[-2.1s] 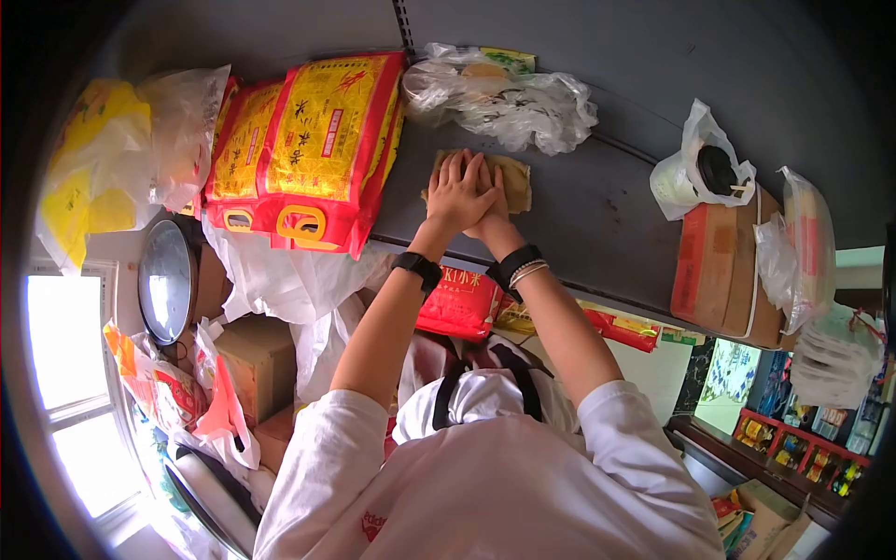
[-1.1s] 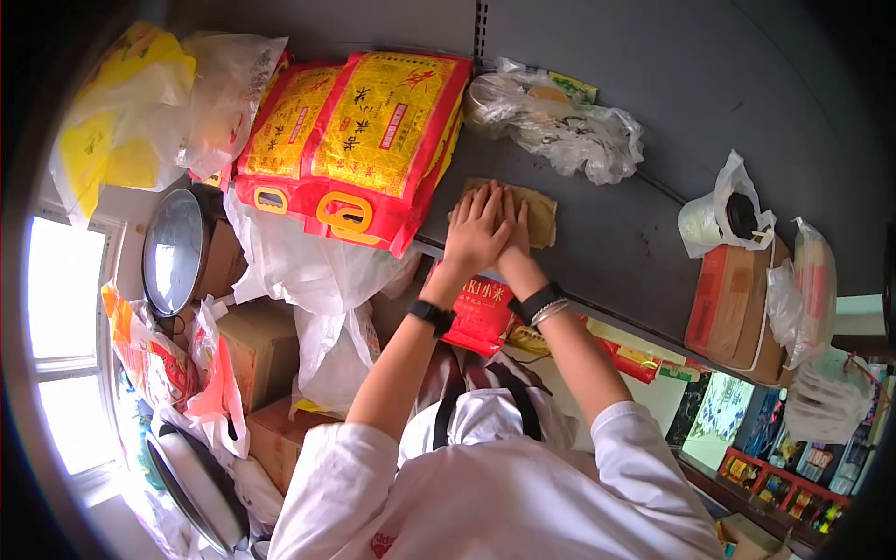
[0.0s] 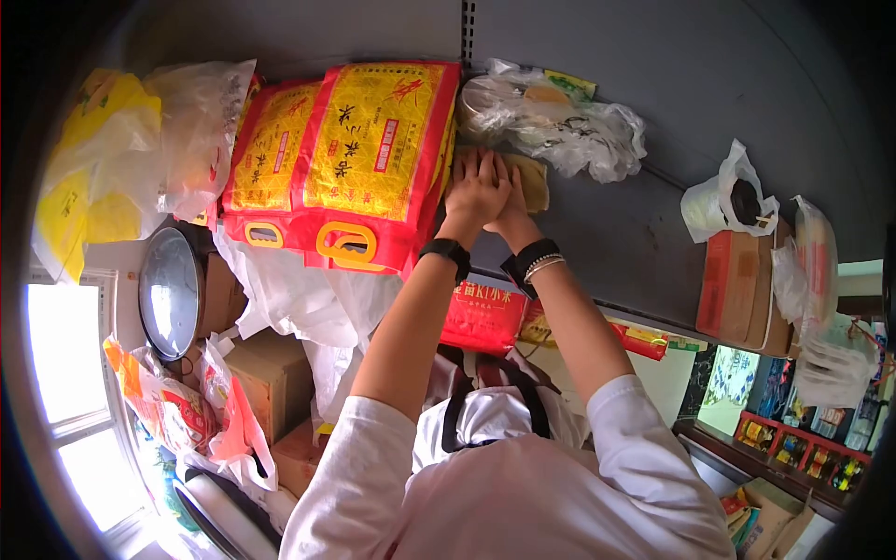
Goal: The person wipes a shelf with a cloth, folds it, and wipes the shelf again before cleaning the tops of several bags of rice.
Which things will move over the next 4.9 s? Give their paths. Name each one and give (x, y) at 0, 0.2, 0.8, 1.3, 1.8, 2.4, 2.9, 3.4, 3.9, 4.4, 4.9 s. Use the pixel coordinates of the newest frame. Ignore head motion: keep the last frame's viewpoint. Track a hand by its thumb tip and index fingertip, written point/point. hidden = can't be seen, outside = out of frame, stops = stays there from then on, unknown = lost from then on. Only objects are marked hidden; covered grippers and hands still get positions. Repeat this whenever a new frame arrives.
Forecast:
olive-brown cleaning cloth: (501, 182) (501, 182) (516, 242) (556, 285) (541, 239) (530, 192) (531, 196) (546, 212) (571, 259) (580, 256) (585, 235)
left hand: (494, 181)/(491, 158) (499, 185)/(498, 157) (522, 253)/(500, 217) (565, 301)/(548, 265) (542, 246)/(526, 208) (541, 177)/(515, 147) (544, 179)/(520, 150) (562, 203)/(538, 172) (582, 256)/(564, 216) (594, 251)/(579, 211) (603, 228)/(585, 191)

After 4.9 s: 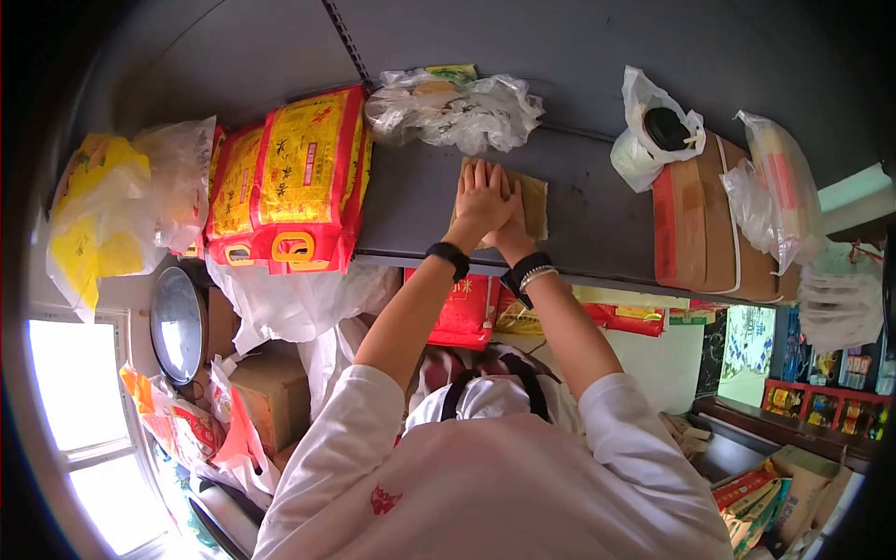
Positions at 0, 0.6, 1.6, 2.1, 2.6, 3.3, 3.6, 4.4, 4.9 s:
olive-brown cleaning cloth: (501, 204) (520, 248) (538, 252) (542, 243) (569, 168) (619, 241) (597, 252) (560, 256) (463, 212)
left hand: (516, 193)/(495, 164) (533, 249)/(516, 214) (415, 298)/(417, 284) (438, 308)/(443, 294) (421, 307)/(425, 294) (439, 308)/(446, 295) (429, 318)/(435, 304) (402, 303)/(405, 291) (363, 301)/(369, 287)
right hand: (468, 228)/(473, 185) (486, 258)/(495, 215) (500, 260)/(514, 224) (506, 238)/(516, 202) (536, 153)/(556, 129) (595, 227)/(615, 203) (569, 240)/(591, 214) (525, 264)/(538, 230) (423, 204)/(440, 174)

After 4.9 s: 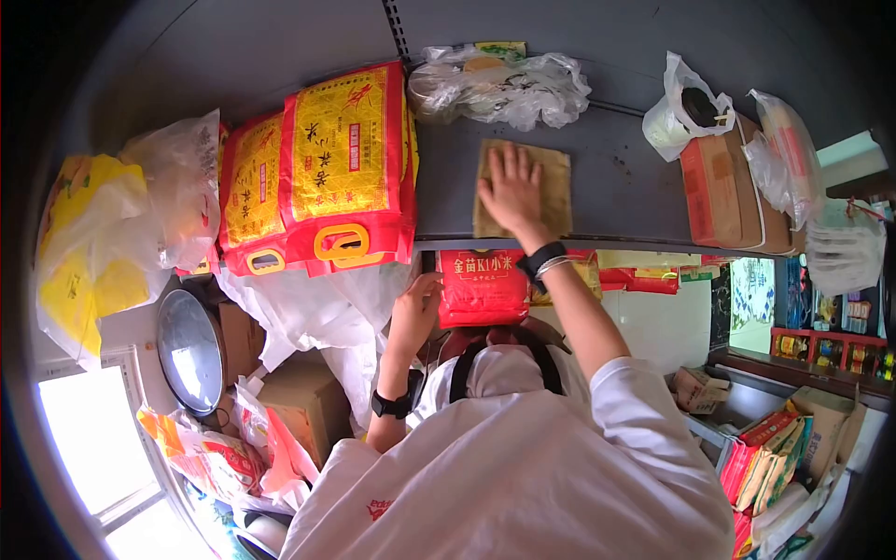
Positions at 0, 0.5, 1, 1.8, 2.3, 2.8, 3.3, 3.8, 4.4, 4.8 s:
olive-brown cleaning cloth: (524, 189) (572, 225) (500, 185) (643, 224) (473, 222) (620, 228) (621, 231) (467, 223) (515, 220) (631, 223)
left hand: (437, 291)/(440, 275) (422, 277)/(426, 260) (431, 284)/(434, 268) (467, 274)/(466, 254) (442, 270)/(440, 245) (471, 272)/(473, 256) (503, 271)/(503, 237) (450, 281)/(456, 225) (509, 267)/(518, 220) (623, 273)/(641, 228)
right hand: (482, 182)/(495, 151) (537, 223)/(552, 196) (456, 185)/(462, 154) (614, 220)/(629, 196) (431, 254)/(424, 216) (592, 247)/(597, 218) (589, 234)/(600, 212) (425, 254)/(420, 217) (480, 246)/(477, 210) (595, 244)/(598, 210)

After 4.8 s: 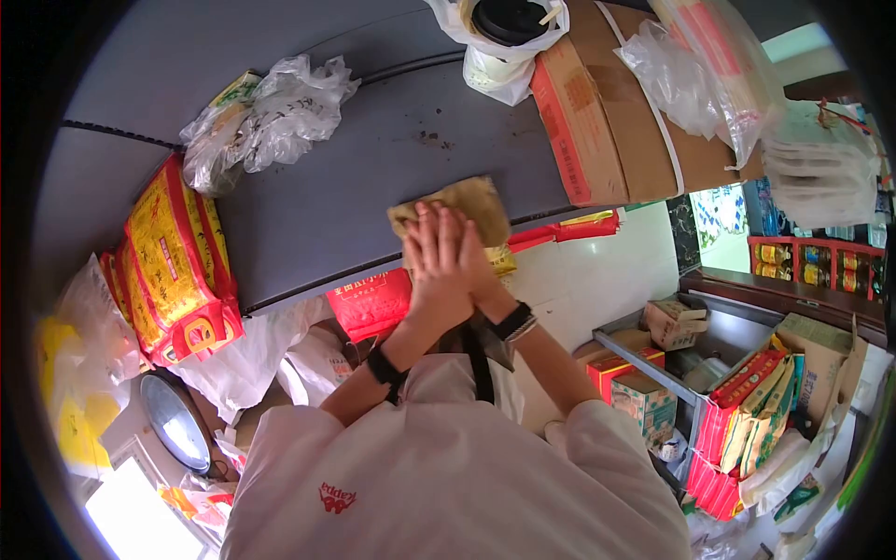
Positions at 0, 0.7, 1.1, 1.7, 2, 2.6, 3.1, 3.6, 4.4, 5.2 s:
olive-brown cleaning cloth: (452, 218) (364, 252) (279, 275) (406, 196) (456, 212) (280, 272) (300, 257) (473, 192) (354, 196) (263, 232)
left hand: (462, 281)/(467, 221) (382, 311)/(374, 261) (285, 333)/(264, 279) (395, 242)/(410, 183) (447, 267)/(467, 213) (284, 331)/(272, 285) (311, 315)/(300, 262) (482, 247)/(489, 189) (354, 240)/(350, 189) (263, 260)/(253, 219)
right hand: (405, 264)/(391, 225) (323, 295)/(307, 260) (268, 315)/(243, 284) (359, 212)/(347, 176) (404, 211)/(403, 172) (259, 303)/(245, 269) (278, 295)/(259, 260) (416, 210)/(414, 168) (323, 211)/(313, 171) (250, 248)/(228, 222)

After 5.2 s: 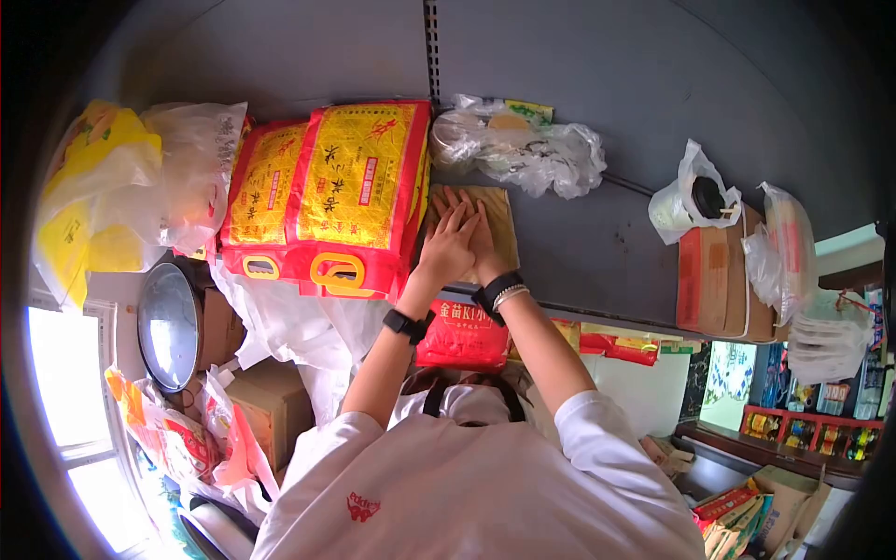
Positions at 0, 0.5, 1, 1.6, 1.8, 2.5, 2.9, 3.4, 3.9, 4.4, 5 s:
olive-brown cleaning cloth: (472, 228) (476, 221) (521, 292) (518, 284) (521, 266) (514, 279) (515, 319) (534, 398) (518, 368) (470, 330) (467, 268)
left hand: (465, 251)/(477, 213) (467, 253)/(477, 213) (489, 302)/(491, 273) (484, 257)/(480, 244) (485, 234)/(483, 223) (482, 271)/(485, 251) (482, 334)/(486, 315) (515, 405)/(517, 394) (509, 375)/(510, 363) (455, 352)/(455, 332) (452, 344)/(442, 325)
right hand: (439, 231)/(435, 197) (440, 231)/(436, 196) (506, 302)/(505, 272) (556, 265)/(554, 257) (567, 246)/(567, 239) (542, 283)/(548, 258) (543, 322)/(547, 308) (561, 396)/(558, 396) (521, 369)/(513, 355) (482, 353)/(472, 339) (453, 283)/(449, 262)

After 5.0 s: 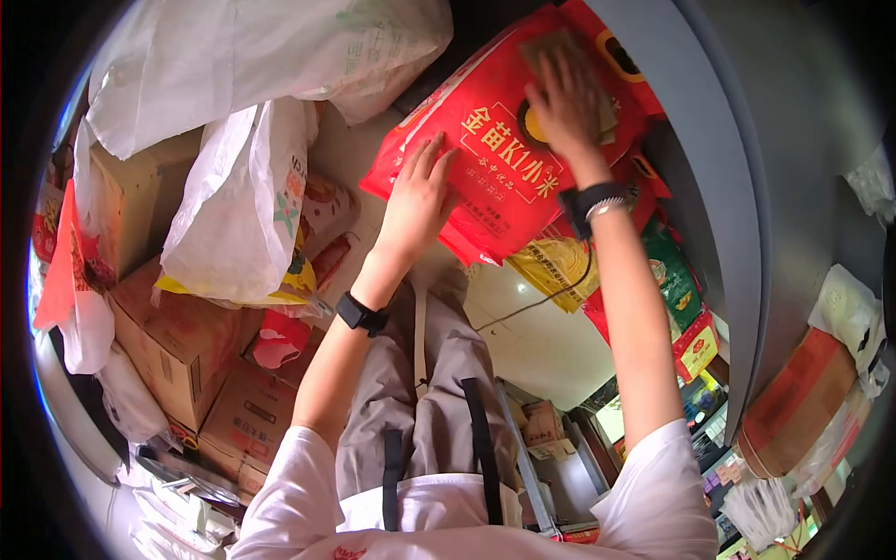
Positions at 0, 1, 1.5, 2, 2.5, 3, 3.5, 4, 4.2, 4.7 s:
olive-brown cleaning cloth: (568, 87) (628, 97) (529, 172) (472, 188) (506, 96) (537, 38) (466, 132) (558, 203) (593, 167) (553, 211)
left hand: (451, 192)/(458, 145) (442, 204)/(458, 153) (442, 208)/(456, 154) (412, 318)/(408, 282) (382, 304)/(370, 279) (387, 298)/(378, 271) (384, 289)/(374, 266) (423, 304)/(418, 277) (432, 307)/(427, 280) (459, 308)/(452, 283)
right hand: (525, 90)/(542, 56) (604, 111)/(616, 91) (500, 204)/(517, 170) (469, 222)/(475, 178) (477, 121)/(498, 79) (511, 64)/(529, 29) (456, 169)/(456, 122) (536, 219)/(565, 185) (572, 171)/(612, 152) (540, 216)/(571, 198)

